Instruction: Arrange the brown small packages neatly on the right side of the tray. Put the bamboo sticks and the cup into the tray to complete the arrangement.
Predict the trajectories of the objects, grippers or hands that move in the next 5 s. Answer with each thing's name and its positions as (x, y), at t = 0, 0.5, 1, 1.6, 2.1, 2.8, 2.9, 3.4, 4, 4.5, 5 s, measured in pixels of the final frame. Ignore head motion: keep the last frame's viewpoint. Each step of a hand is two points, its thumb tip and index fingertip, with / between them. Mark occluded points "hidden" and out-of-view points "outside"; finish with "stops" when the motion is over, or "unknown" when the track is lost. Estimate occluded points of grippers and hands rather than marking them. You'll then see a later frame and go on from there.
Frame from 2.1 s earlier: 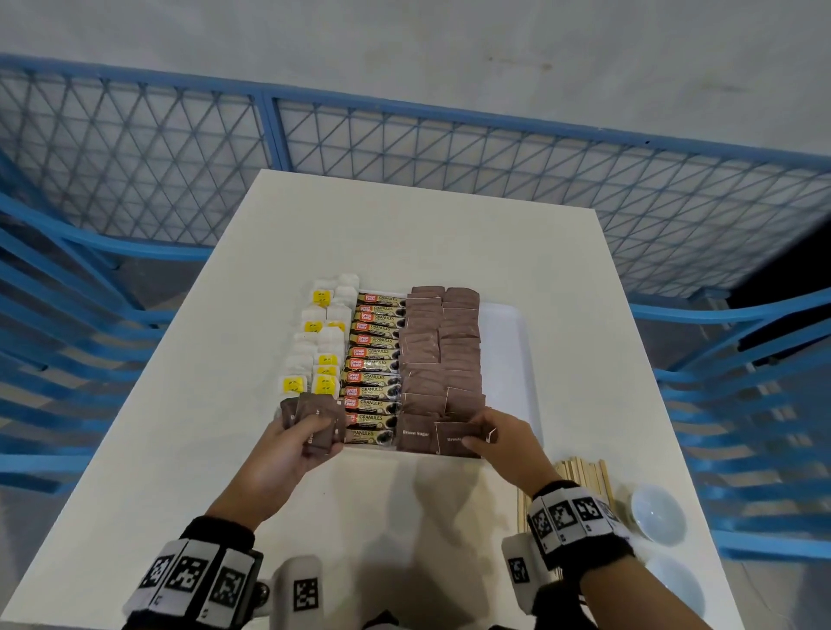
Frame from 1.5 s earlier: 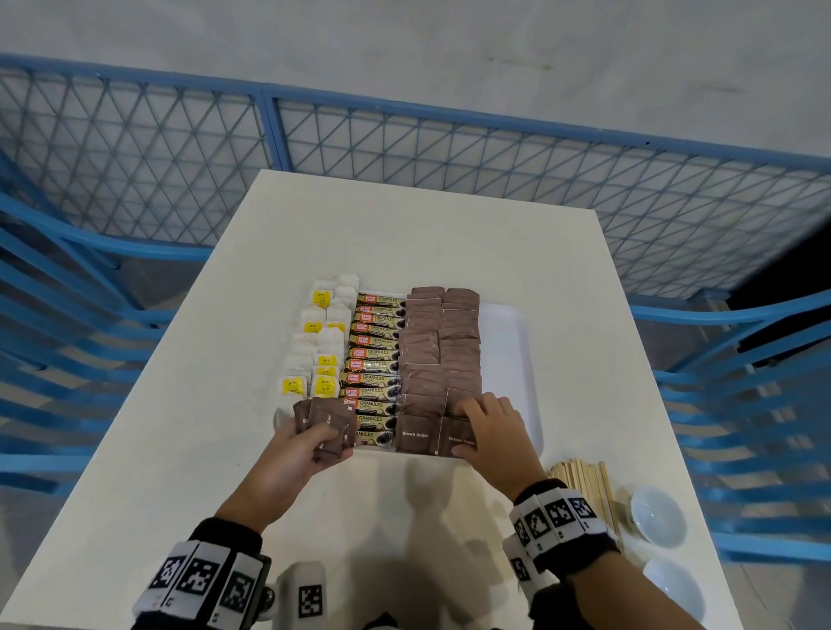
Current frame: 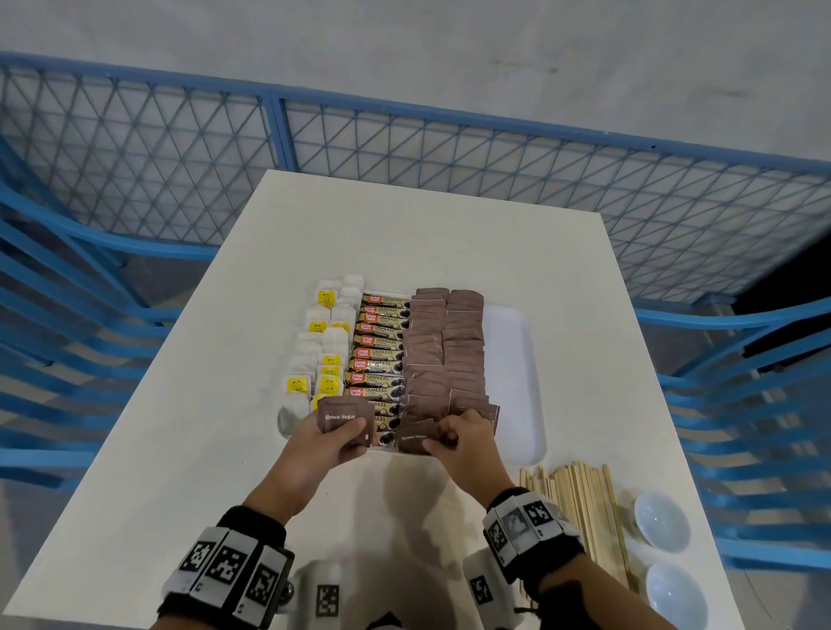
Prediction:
bunch of brown sugar packets: (345, 418) (365, 421) (381, 436) (426, 438) (425, 440) (425, 439) (426, 438) (418, 435) stops
brown sugar packet: hidden hidden (416, 421) (471, 443) stops
bundle of bamboo sticks: (580, 516) (580, 516) (580, 516) (580, 516) (580, 516) (580, 516) (580, 516) (564, 526) (562, 525) (546, 517) (544, 523)
left hand: (363, 420)/(371, 406) (373, 432)/(389, 409) (391, 433)/(405, 425) (428, 435)/(433, 426) (423, 474)/(432, 433) (420, 467)/(431, 429) (429, 460)/(436, 427) (531, 523)/(523, 504) (554, 510)/(548, 498) (546, 493)/(538, 491) (540, 488)/(540, 494)
right hand: (425, 439)/(434, 433) (413, 423)/(425, 402) (425, 424)/(430, 419) (480, 443)/(484, 433) (464, 465)/(473, 428) (463, 452)/(467, 428) (470, 452)/(475, 429) (571, 524)/(584, 508) (561, 519)/(576, 504) (544, 510)/(545, 510) (541, 506)/(544, 504)

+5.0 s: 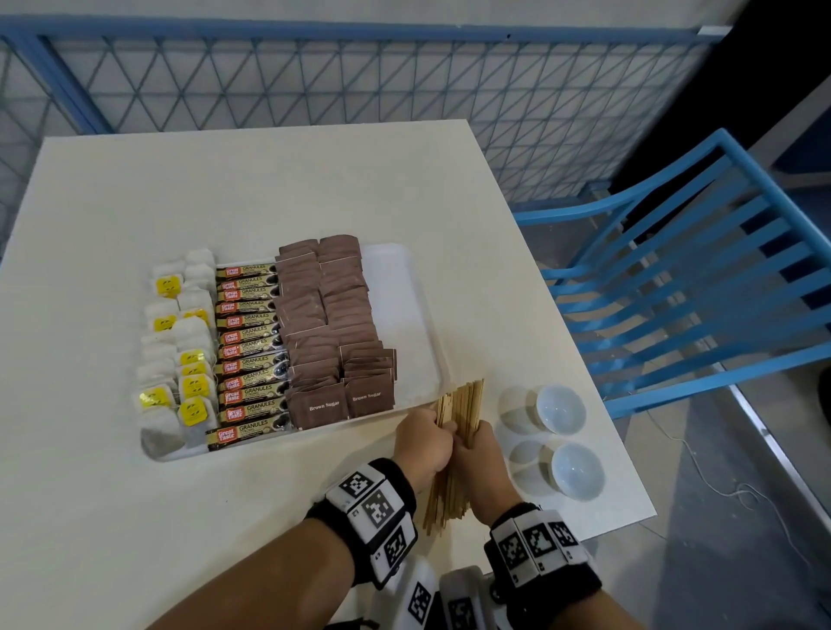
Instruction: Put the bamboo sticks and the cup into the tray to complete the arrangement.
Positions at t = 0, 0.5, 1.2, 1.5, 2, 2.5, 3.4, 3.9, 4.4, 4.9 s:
bundle of bamboo sticks: (453, 451) (446, 456) (438, 431) (409, 413) (375, 389) (391, 354) hidden hidden (356, 409) (343, 384)
left hand: (449, 417)/(452, 422) (446, 423)/(451, 413) (462, 389)/(448, 402) (436, 371)/(435, 383) (387, 340)/(395, 351) (421, 333)/(412, 341) (408, 441)/(415, 429) unknown
right hand: (452, 434)/(456, 430) (441, 442)/(446, 439) (440, 409)/(422, 410) (406, 409)/(404, 385) (387, 391)/(399, 349) (408, 355)/(370, 357) (327, 410)/(326, 372) (297, 432)/(320, 416) (382, 380)/(377, 357) (329, 409)/(319, 397)

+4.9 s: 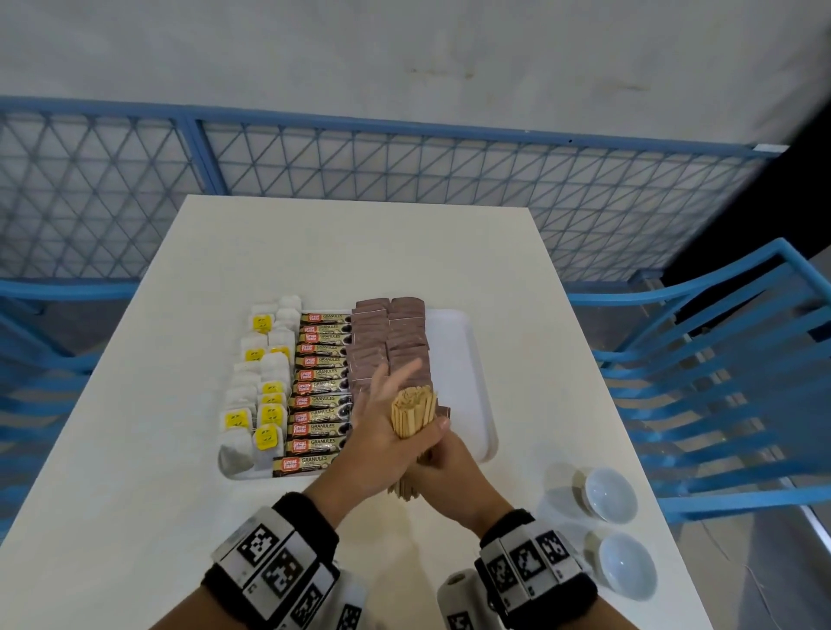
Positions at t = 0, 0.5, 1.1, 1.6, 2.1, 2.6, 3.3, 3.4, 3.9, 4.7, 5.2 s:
bundle of bamboo sticks: (412, 431) (417, 393) (414, 402) (463, 388) (461, 394) (458, 392) (389, 293) stops
white tray of packets: (356, 390) (356, 390) (356, 390) (356, 390) (356, 390) (356, 390) (361, 388) (360, 387) (363, 391) (312, 331) (299, 297)
left hand: (452, 420)/(432, 357) (365, 384)/(411, 415) (368, 400)/(383, 411) (458, 360)/(469, 371) (452, 367)/(459, 372) (449, 367)/(460, 367) (291, 415)/(254, 385) (281, 445)/(222, 421) (251, 485)/(212, 424) (206, 405)/(187, 369) (201, 362)/(184, 331)
right hand: (396, 453)/(388, 440) (374, 394)/(379, 392) (372, 392)/(371, 390) (446, 381)/(441, 382) (454, 378)/(452, 388) (468, 378)/(473, 392) (453, 440)/(481, 388) (447, 461)/(483, 395) (452, 475)/(482, 410) (406, 392)/(422, 343) (390, 353)/(405, 308)

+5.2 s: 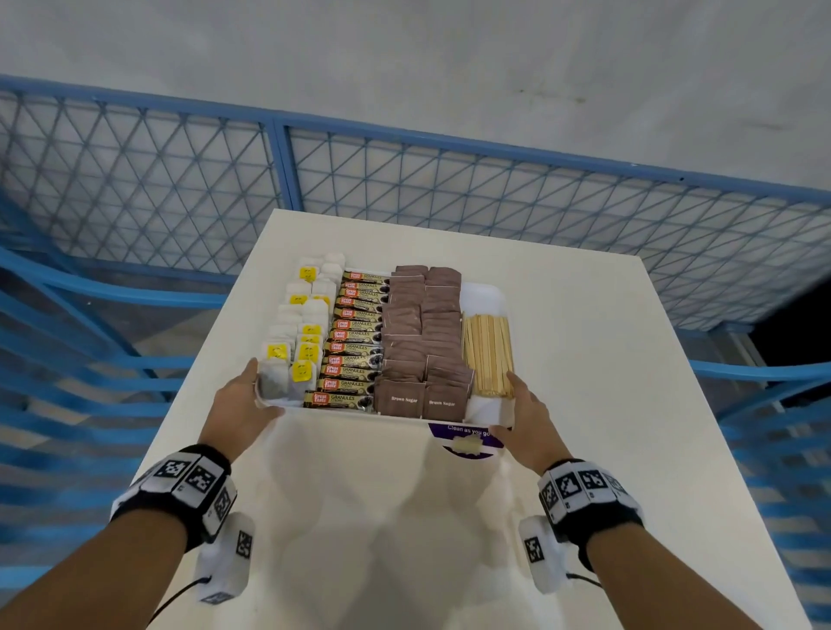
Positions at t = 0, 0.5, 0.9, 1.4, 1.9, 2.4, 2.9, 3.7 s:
small white cup: outside outside outside outside outside outside (642, 409) (591, 347)
small white cup: hidden hidden outside outside outside outside (643, 369) (549, 318)
left hand: (280, 410)/(264, 371) (279, 412)/(253, 365) (425, 495)/(439, 474) outside outside (725, 604)/(710, 518) (580, 434)/(562, 374) (555, 390)/(538, 330)
right hand: (491, 426)/(510, 373) (497, 427)/(518, 382) (584, 561)/(577, 538) outside outside outside/(801, 556) (612, 395)/(621, 347) (540, 335)/(546, 319)

